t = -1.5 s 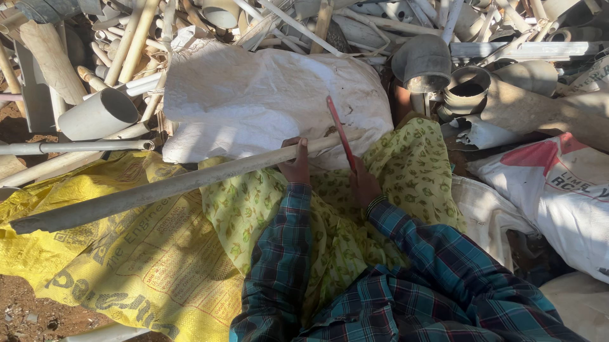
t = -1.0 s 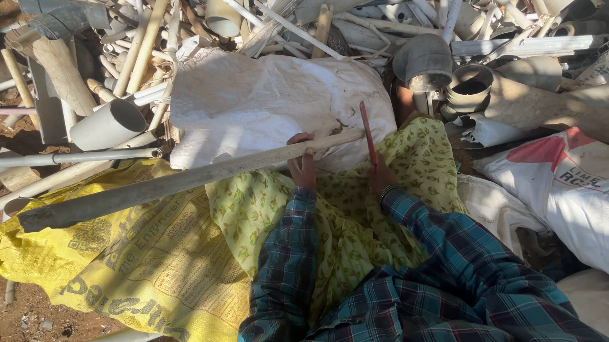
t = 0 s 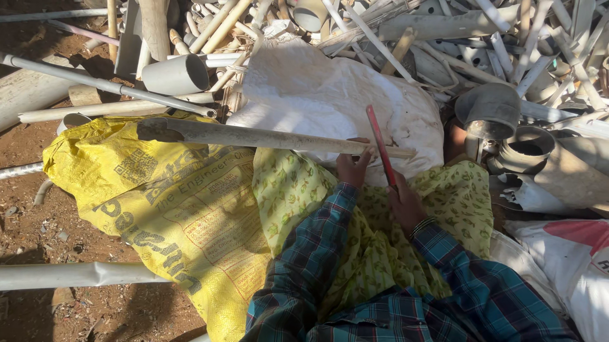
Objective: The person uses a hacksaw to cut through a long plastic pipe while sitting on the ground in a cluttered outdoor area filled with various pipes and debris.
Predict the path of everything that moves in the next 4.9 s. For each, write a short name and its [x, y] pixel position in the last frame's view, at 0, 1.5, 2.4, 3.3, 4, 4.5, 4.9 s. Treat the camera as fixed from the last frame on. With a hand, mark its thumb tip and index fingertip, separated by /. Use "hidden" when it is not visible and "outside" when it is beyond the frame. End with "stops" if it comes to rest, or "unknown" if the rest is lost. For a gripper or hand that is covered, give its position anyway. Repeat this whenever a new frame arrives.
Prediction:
long beige plastic pipe: [276, 141] [262, 156] [272, 169] [262, 158] [265, 172] [270, 164] [271, 155]
red hacksaw blade: [382, 146] [405, 149] [378, 147] [365, 150] [384, 145] [372, 142] [372, 145]
left hand: [370, 149]/[365, 143] [365, 148]/[362, 144] [374, 159]/[365, 153] [354, 147]/[349, 145] [364, 155]/[359, 148] stops
right hand: [394, 187]/[395, 171] [395, 186]/[399, 173] [392, 184]/[394, 171] [385, 183]/[387, 168] [390, 178]/[389, 167] [387, 180]/[388, 169] [383, 185]/[381, 171]

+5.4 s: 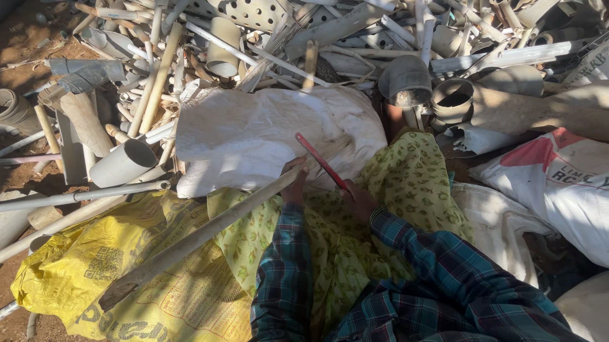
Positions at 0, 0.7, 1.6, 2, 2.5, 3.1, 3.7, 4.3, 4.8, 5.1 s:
long beige plastic pipe: [228, 217] [241, 230] [246, 233] [237, 228] [244, 233] [239, 229] [248, 230] [262, 221] [253, 229] [264, 235]
red hacksaw blade: [322, 161] [315, 175] [316, 169] [312, 167] [313, 172] [330, 146] [316, 162] [311, 173] [309, 177] [330, 174]
left hand: [304, 166]/[300, 160] [295, 174]/[295, 170] [300, 171]/[295, 162] [293, 168]/[293, 164] [300, 169]/[297, 164] [295, 170]/[284, 160] [302, 170]/[287, 157] [285, 181]/[290, 177] [273, 189]/[281, 184] [286, 194]/[292, 187]
right hand: [345, 182]/[344, 179] [342, 198]/[342, 190] [342, 192]/[342, 182] [342, 191]/[340, 181] [342, 187]/[341, 177] [345, 176]/[344, 173] [342, 183]/[339, 179] [342, 194]/[336, 181] [342, 194]/[337, 180] [360, 196]/[354, 182]

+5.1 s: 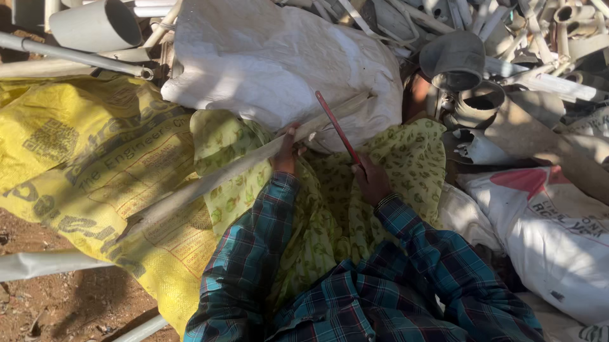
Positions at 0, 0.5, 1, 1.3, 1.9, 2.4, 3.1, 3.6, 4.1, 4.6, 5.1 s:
long beige plastic pipe: [247, 162] [305, 128] [290, 127] [281, 130] [279, 140] [254, 135] [269, 167] [267, 154] [266, 154] [274, 167] [260, 166]
red hacksaw blade: [338, 128] [486, 281] [457, 252] hidden hidden hidden [322, 118] [337, 113] [360, 99] [375, 92] [363, 95]
left hand: [288, 129]/[294, 125] [307, 122]/[308, 115] [297, 115]/[300, 113] [291, 117]/[296, 117] [317, 133]/[318, 135] [301, 116]/[301, 110] [307, 143]/[307, 133] [298, 136]/[297, 129] [304, 141]/[301, 131] [315, 145]/[308, 131] [302, 133]/[299, 130]
right hand: [358, 162]/[358, 147] [470, 316]/[481, 314] [453, 277]/[460, 277] [455, 271]/[460, 272] [463, 254]/[468, 259] [460, 262]/[466, 267] [354, 156]/[356, 142] [353, 153]/[357, 140] [362, 139]/[367, 134] [368, 129]/[375, 125] [360, 134]/[364, 130]

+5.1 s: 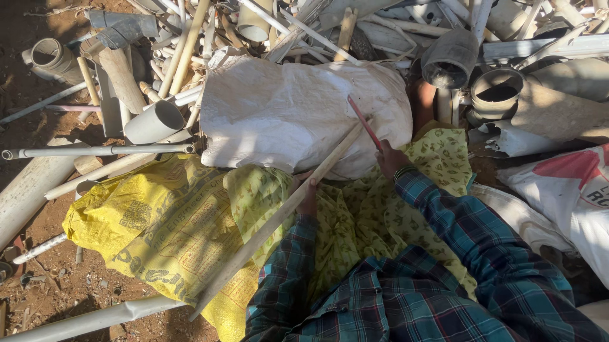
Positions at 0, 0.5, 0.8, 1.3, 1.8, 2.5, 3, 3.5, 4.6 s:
long beige plastic pipe: [283, 213] [284, 219] [284, 218] [304, 219] [298, 219] [291, 216] [292, 214] [288, 217] [294, 217]
red hacksaw blade: [364, 123] [350, 141] [360, 124] [349, 127] [336, 142] [356, 131] [331, 150] [323, 159] [350, 134]
left hand: [311, 177]/[310, 173] [318, 180]/[313, 174] [321, 179]/[314, 173] [334, 184]/[326, 174] [332, 183]/[323, 173] [325, 180]/[317, 172] [326, 177]/[318, 169] [323, 177]/[317, 168] [330, 181]/[321, 169]
right hand: [370, 160]/[375, 153] [372, 171]/[374, 163] [368, 162]/[372, 156] [365, 157]/[369, 152] [360, 162]/[365, 157] [362, 169]/[367, 166] [361, 171]/[365, 167] [357, 174]/[362, 169] [362, 169]/[368, 167]

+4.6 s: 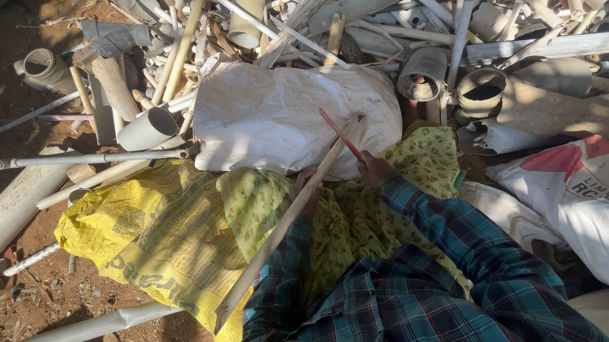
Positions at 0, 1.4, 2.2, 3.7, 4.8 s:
long beige plastic pipe: [288, 219] [283, 209] [277, 193] [282, 180] [271, 201]
red hacksaw blade: [342, 136] [317, 159] [301, 174] [303, 167] [303, 173]
grey pipe elbow fitting: [422, 74] [422, 74] [422, 74] [426, 50] [429, 73]
left hand: [323, 182]/[314, 170] [314, 176]/[311, 163] [296, 170]/[297, 157] [299, 162]/[300, 153] [299, 169]/[302, 158]
right hand: [355, 170]/[360, 167] [346, 184]/[345, 173] [384, 138]/[381, 132] [454, 78]/[443, 82] [399, 144]/[402, 135]

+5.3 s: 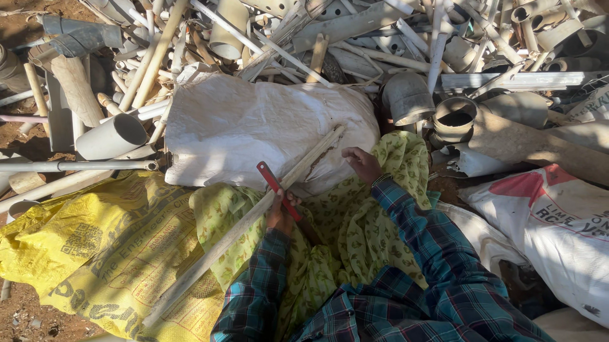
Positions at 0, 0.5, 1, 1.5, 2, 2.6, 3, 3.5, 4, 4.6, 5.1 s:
long beige plastic pipe: [245, 226] [254, 224] [257, 227] [250, 228] [251, 233] [247, 233] [245, 228] [243, 233] [250, 235] [252, 237] [266, 239]
red hacksaw blade: [282, 194] [292, 183] [336, 160] [342, 145] [324, 153] [323, 158] [322, 154] [346, 144] [336, 152] [311, 172] [332, 142]
left hand: [279, 191]/[281, 178] [290, 190]/[289, 177] [298, 190]/[293, 177] [289, 186]/[289, 183] [292, 186]/[291, 181] [289, 186]/[288, 181] [287, 184]/[287, 179] [287, 185]/[286, 180] [295, 189]/[290, 180] [296, 190]/[290, 181] [305, 197]/[300, 182]
right hand: [348, 160]/[344, 154] [316, 219]/[317, 200] [346, 191]/[346, 185] [345, 180]/[348, 179] [337, 183]/[338, 181] [343, 185]/[345, 184] [342, 182]/[344, 182] [348, 181]/[352, 181] [346, 188]/[349, 190] [342, 184]/[344, 185] [344, 175]/[348, 176]

